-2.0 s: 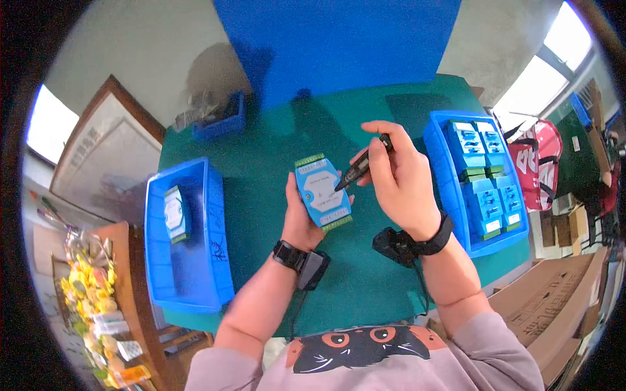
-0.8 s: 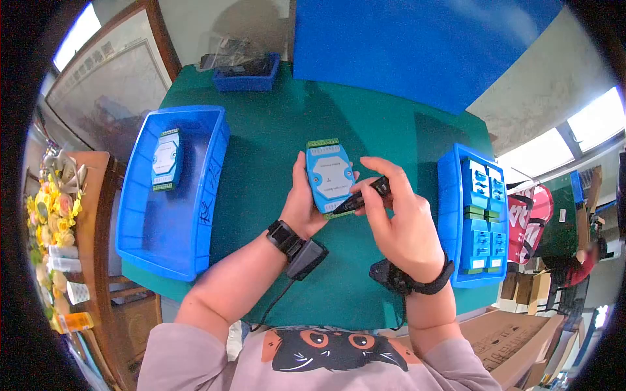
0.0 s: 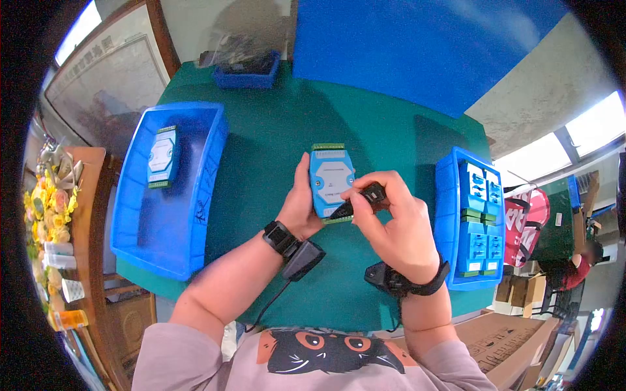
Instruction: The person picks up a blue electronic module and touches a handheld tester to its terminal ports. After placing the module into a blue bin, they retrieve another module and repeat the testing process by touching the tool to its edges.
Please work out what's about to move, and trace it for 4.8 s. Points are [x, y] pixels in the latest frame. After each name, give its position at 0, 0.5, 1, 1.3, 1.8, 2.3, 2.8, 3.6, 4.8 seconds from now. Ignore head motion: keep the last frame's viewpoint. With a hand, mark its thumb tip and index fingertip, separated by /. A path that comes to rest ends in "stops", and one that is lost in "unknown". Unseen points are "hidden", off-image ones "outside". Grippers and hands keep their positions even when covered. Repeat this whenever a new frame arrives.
black pen-style tester: [358, 201] [393, 190] [384, 194] [382, 200] [379, 202] [383, 199] [379, 204] [379, 209] [382, 210]
right hand: [355, 201]/[360, 183] [392, 185]/[399, 169] [382, 193]/[388, 177] [378, 200]/[386, 186] [368, 205]/[378, 189] [377, 194]/[389, 190] [369, 207]/[380, 194] [367, 218]/[375, 199] [374, 218]/[380, 206]

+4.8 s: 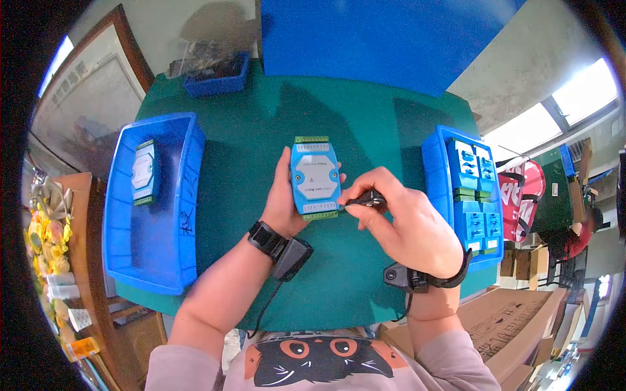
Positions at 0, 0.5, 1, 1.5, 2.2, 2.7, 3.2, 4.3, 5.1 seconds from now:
black pen-style tester: [364, 200] [378, 191] [368, 186] [367, 188] [371, 184] [370, 189] [370, 187] [347, 197] [342, 197]
right hand: [356, 209]/[362, 196] [372, 186]/[380, 178] [362, 181]/[372, 176] [360, 185]/[370, 174] [375, 173]/[380, 173] [371, 184]/[379, 175] [374, 180]/[381, 174] [346, 195]/[355, 182] [342, 192]/[352, 182]

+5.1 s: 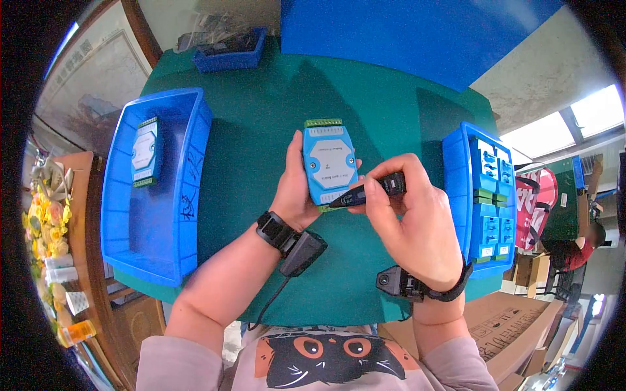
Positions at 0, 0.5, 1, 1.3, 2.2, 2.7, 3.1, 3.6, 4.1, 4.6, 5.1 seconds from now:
black pen-style tester: [367, 193] [363, 198] [359, 209] [358, 211] [367, 194] [369, 199] [374, 194] [374, 196] [371, 197] [362, 207] [364, 202]
right hand: [368, 187]/[379, 176] [365, 201]/[372, 181] [359, 222]/[357, 203] [361, 223]/[355, 203] [355, 202]/[387, 184] [359, 208]/[385, 188] [368, 202]/[389, 180] [371, 204]/[388, 178] [370, 205]/[385, 180] [365, 216]/[368, 195] [363, 213]/[362, 193]

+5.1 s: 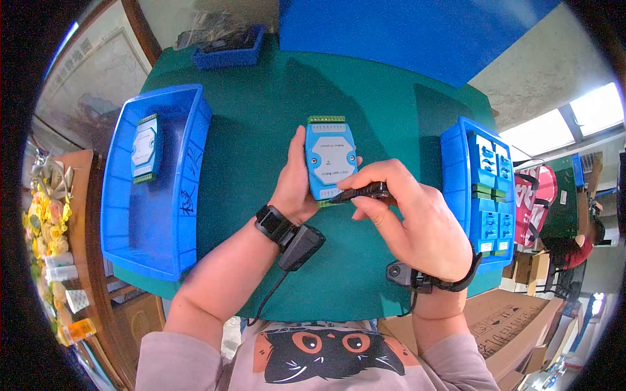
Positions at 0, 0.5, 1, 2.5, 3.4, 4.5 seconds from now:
black pen-style tester: [362, 194] [371, 190] [368, 187] [371, 180] [373, 181] [372, 191]
right hand: [360, 204]/[360, 184] [365, 192]/[377, 172] [362, 190]/[376, 170] [387, 170]/[385, 156] [384, 176]/[387, 166] [375, 196]/[382, 177]

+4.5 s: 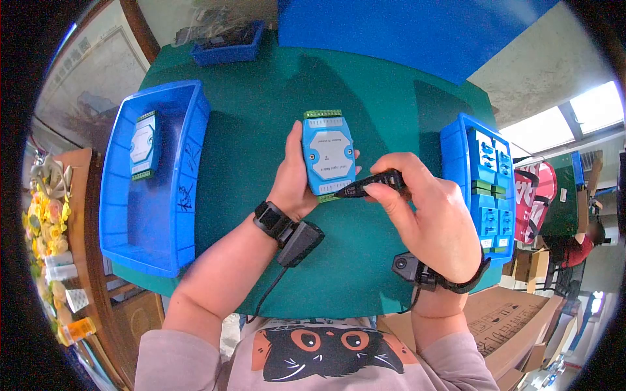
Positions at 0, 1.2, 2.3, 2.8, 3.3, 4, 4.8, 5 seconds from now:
black pen-style tester: [371, 185] [368, 183] [369, 184] [372, 180] [375, 178] [382, 168] stops
right hand: [373, 190]/[380, 172] [367, 185]/[381, 169] [367, 189]/[375, 171] [371, 178]/[384, 166] [377, 170]/[385, 166] [403, 146]/[393, 154] stops

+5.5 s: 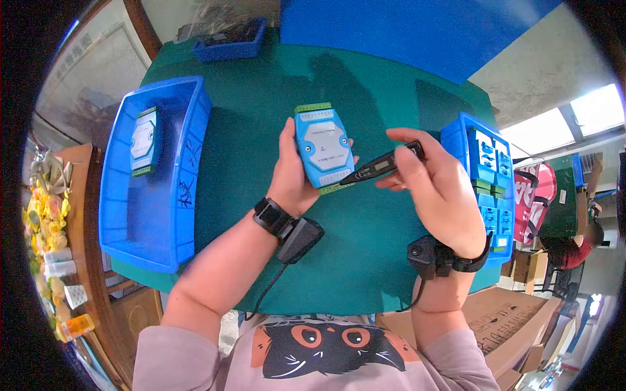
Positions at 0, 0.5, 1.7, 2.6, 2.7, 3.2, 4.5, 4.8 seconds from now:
black pen-style tester: [381, 165] [381, 167] [372, 173] [364, 178] [364, 179] [366, 178] [358, 186] [356, 191]
right hand: [404, 152]/[395, 141] [396, 161]/[390, 145] [381, 171]/[383, 155] [365, 178]/[374, 164] [366, 180]/[374, 164] [382, 173]/[377, 163] [373, 197]/[372, 178] [369, 203]/[368, 184]

